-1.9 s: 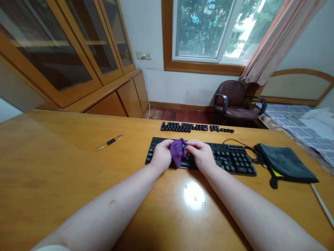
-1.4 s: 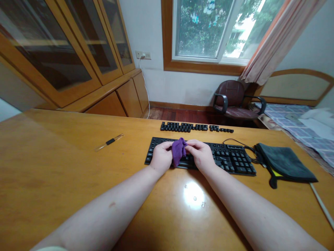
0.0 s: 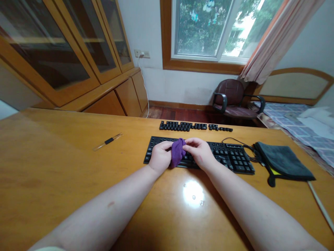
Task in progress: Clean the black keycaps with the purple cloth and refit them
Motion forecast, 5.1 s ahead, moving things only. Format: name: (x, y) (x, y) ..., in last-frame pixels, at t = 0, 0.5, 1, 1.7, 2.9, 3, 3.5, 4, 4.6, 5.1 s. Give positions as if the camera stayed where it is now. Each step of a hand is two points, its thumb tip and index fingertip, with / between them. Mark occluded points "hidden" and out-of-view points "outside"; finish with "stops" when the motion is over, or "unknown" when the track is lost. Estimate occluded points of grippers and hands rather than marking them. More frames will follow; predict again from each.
purple cloth: (177, 151) (175, 152) (175, 150) (173, 151) (183, 159) (183, 159) (183, 159) (183, 159) (171, 149) (167, 146)
black keycap: hidden hidden (180, 143) (182, 144) (192, 149) (192, 149) (191, 150) (191, 150) hidden hidden
left hand: (180, 148)/(181, 145) (183, 148)/(182, 143) (183, 145)/(183, 138) (183, 147)/(181, 142) (180, 160)/(184, 161) (180, 160)/(184, 161) (180, 160)/(183, 161) (181, 160)/(184, 161) (169, 138)/(173, 138) (162, 134)/(169, 134)
right hand: (182, 148)/(184, 144) (183, 148)/(184, 142) (186, 142)/(186, 135) (182, 148)/(182, 144) (194, 149)/(192, 147) (194, 149)/(192, 147) (194, 150)/(191, 148) (194, 151)/(191, 153) (196, 140)/(195, 141) (189, 132)/(188, 127)

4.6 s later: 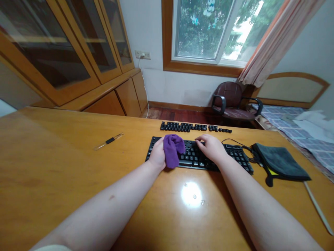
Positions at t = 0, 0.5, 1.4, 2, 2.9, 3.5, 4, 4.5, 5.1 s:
black keycap: hidden (188, 130) (183, 141) hidden hidden hidden hidden hidden hidden
left hand: (171, 139)/(174, 138) (164, 134)/(170, 134) (182, 144)/(182, 139) (173, 138)/(175, 137) (177, 142)/(178, 140) (177, 143)/(174, 138) (176, 144)/(177, 139) stops
right hand: (197, 141)/(195, 142) (190, 133)/(188, 128) (182, 144)/(180, 139) (179, 141)/(179, 142) (178, 146)/(177, 138) (183, 141)/(180, 140) (180, 144)/(178, 139) (180, 143)/(181, 143) (180, 144)/(181, 142)

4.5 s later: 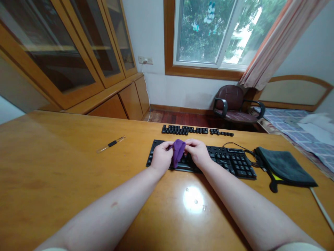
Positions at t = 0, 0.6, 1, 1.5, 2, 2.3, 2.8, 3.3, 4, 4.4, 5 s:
purple cloth: (178, 151) (178, 151) (178, 150) (180, 152) (180, 151) (178, 150) (177, 151) (171, 148) (178, 157) stops
black keycap: hidden hidden hidden hidden hidden (180, 142) (182, 143) (187, 137) (189, 151) stops
left hand: (177, 147)/(179, 143) (177, 147)/(178, 143) (178, 147)/(178, 141) (174, 150)/(180, 146) (175, 150)/(179, 146) (177, 145)/(177, 140) (178, 146)/(178, 141) (169, 144)/(170, 136) (182, 156)/(184, 156) (182, 158)/(186, 155) unknown
right hand: (181, 146)/(183, 147) (181, 147)/(182, 145) (183, 144)/(181, 143) (183, 145)/(182, 146) (183, 145)/(181, 145) (186, 142)/(182, 135) (181, 147)/(182, 140) (187, 141)/(186, 137) (191, 153)/(189, 151) stops

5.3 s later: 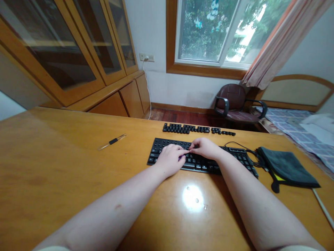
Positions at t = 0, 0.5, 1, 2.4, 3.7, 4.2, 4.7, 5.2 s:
purple cloth: (180, 158) (179, 154) (179, 151) (181, 158) (183, 161) (184, 157) stops
black keycap: hidden hidden hidden (188, 149) (188, 149) (183, 143) stops
left hand: (184, 157)/(190, 152) (185, 157)/(190, 154) (177, 144)/(182, 142) (176, 148)/(177, 150) (184, 146)/(186, 144) stops
right hand: (191, 151)/(191, 151) (191, 152)/(191, 152) (194, 137)/(193, 135) (191, 151)/(191, 148) (190, 153)/(189, 148) (195, 145)/(190, 141) (188, 148)/(187, 142) (191, 145)/(189, 141)

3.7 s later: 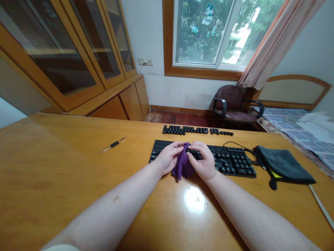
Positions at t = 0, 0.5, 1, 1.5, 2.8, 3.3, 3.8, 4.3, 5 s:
black keycap: (187, 149) (182, 144) (182, 145) (183, 146) hidden (186, 145) (186, 145) (185, 145) (184, 147)
left hand: (183, 147)/(185, 144) (182, 145)/(184, 142) (182, 144)/(184, 142) (182, 145)/(183, 143) (182, 146)/(181, 144) (184, 148)/(185, 143) (182, 148)/(185, 143) (185, 150)/(182, 146) (185, 152)/(180, 149)
right hand: (189, 153)/(188, 149) (194, 146)/(189, 141) (187, 149)/(186, 143) (190, 146)/(188, 142) (184, 152)/(184, 144) (188, 149)/(187, 144) (189, 149)/(189, 144) (187, 151)/(185, 144) (187, 151)/(186, 149)

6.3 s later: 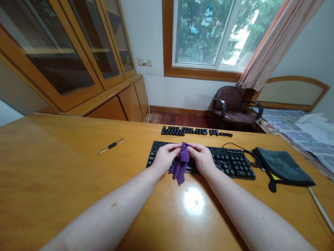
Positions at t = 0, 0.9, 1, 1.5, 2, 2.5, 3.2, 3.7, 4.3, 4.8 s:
left hand: (182, 149)/(182, 146) (181, 149)/(181, 147) (182, 150)/(181, 147) (183, 151)/(181, 146) (183, 153)/(181, 147) (183, 156)/(183, 150) (183, 156)/(184, 151) (183, 153)/(182, 148) (181, 149)/(181, 147) (173, 146)/(176, 144)
right hand: (187, 149)/(185, 146) (184, 152)/(184, 148) (184, 152)/(184, 148) (185, 150)/(183, 147) (188, 147)/(185, 144) (184, 150)/(183, 150) (182, 154)/(184, 150) (186, 149)/(184, 144) stops

